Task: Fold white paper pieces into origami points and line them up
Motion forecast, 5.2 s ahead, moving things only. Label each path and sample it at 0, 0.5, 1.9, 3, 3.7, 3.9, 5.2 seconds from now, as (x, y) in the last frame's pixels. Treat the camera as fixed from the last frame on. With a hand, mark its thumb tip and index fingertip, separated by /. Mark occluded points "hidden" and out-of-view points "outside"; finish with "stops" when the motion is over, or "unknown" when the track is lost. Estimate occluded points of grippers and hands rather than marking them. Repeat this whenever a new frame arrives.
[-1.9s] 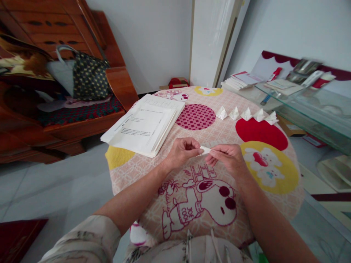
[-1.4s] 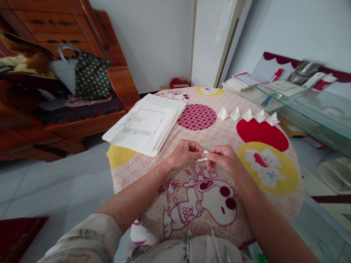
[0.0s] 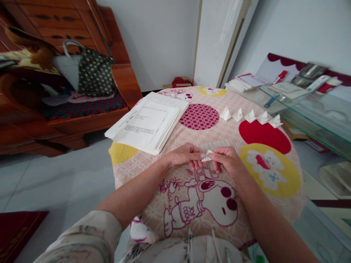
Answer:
left hand: (208, 160)/(203, 164) (212, 161)/(205, 162) (213, 161)/(203, 167) (210, 150)/(195, 161) (206, 147)/(211, 149) (205, 148)/(211, 145) (206, 154)/(206, 148)
right hand: (208, 155)/(215, 165) (211, 153)/(215, 161) (209, 154)/(215, 166) (207, 153)/(214, 165) (211, 147)/(213, 159) (211, 147)/(213, 159) (207, 148)/(203, 151)

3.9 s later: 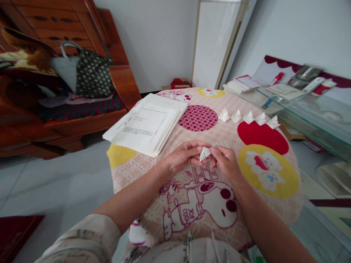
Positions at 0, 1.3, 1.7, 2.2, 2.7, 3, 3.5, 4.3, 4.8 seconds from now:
small folded white paper: (205, 153) (206, 156) (204, 154) (205, 153) (201, 158) (206, 158) (204, 160) (207, 159) (203, 160)
left hand: (204, 150)/(210, 147) (206, 156)/(206, 149) (203, 153)/(203, 147) (201, 154)/(201, 146) (195, 150)/(197, 146) (202, 159)/(203, 155) (199, 160)/(203, 156) (201, 157)/(204, 158) (199, 157)/(201, 157)
right hand: (211, 148)/(212, 161) (207, 150)/(203, 153) (206, 155)/(203, 145) (209, 152)/(206, 143) (204, 158)/(200, 154) (206, 158)/(204, 155) (207, 157)/(204, 159) (213, 157)/(210, 157) (208, 158)/(204, 160)

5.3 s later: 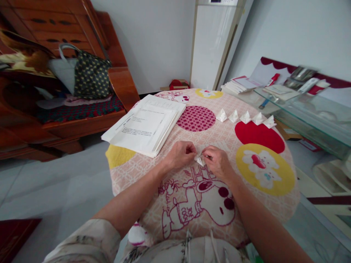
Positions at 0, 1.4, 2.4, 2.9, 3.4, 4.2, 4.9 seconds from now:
left hand: (193, 155)/(195, 156) (195, 157)/(200, 154) (202, 160)/(206, 156) (198, 159)/(201, 160) stops
right hand: (205, 156)/(203, 160) (198, 158)/(195, 160) (206, 156)/(205, 157) (208, 156)/(206, 158) (211, 158)/(203, 159) (212, 159)/(205, 161) (211, 159)/(213, 164)

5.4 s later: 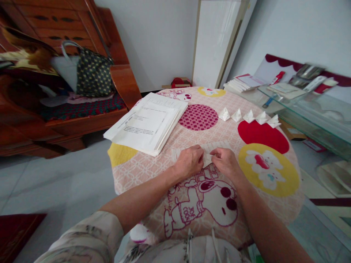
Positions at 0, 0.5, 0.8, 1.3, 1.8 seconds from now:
left hand: (200, 159)/(201, 161) (199, 160)/(200, 162) (198, 160)/(200, 161) (204, 159)/(203, 158) (195, 142)/(196, 145)

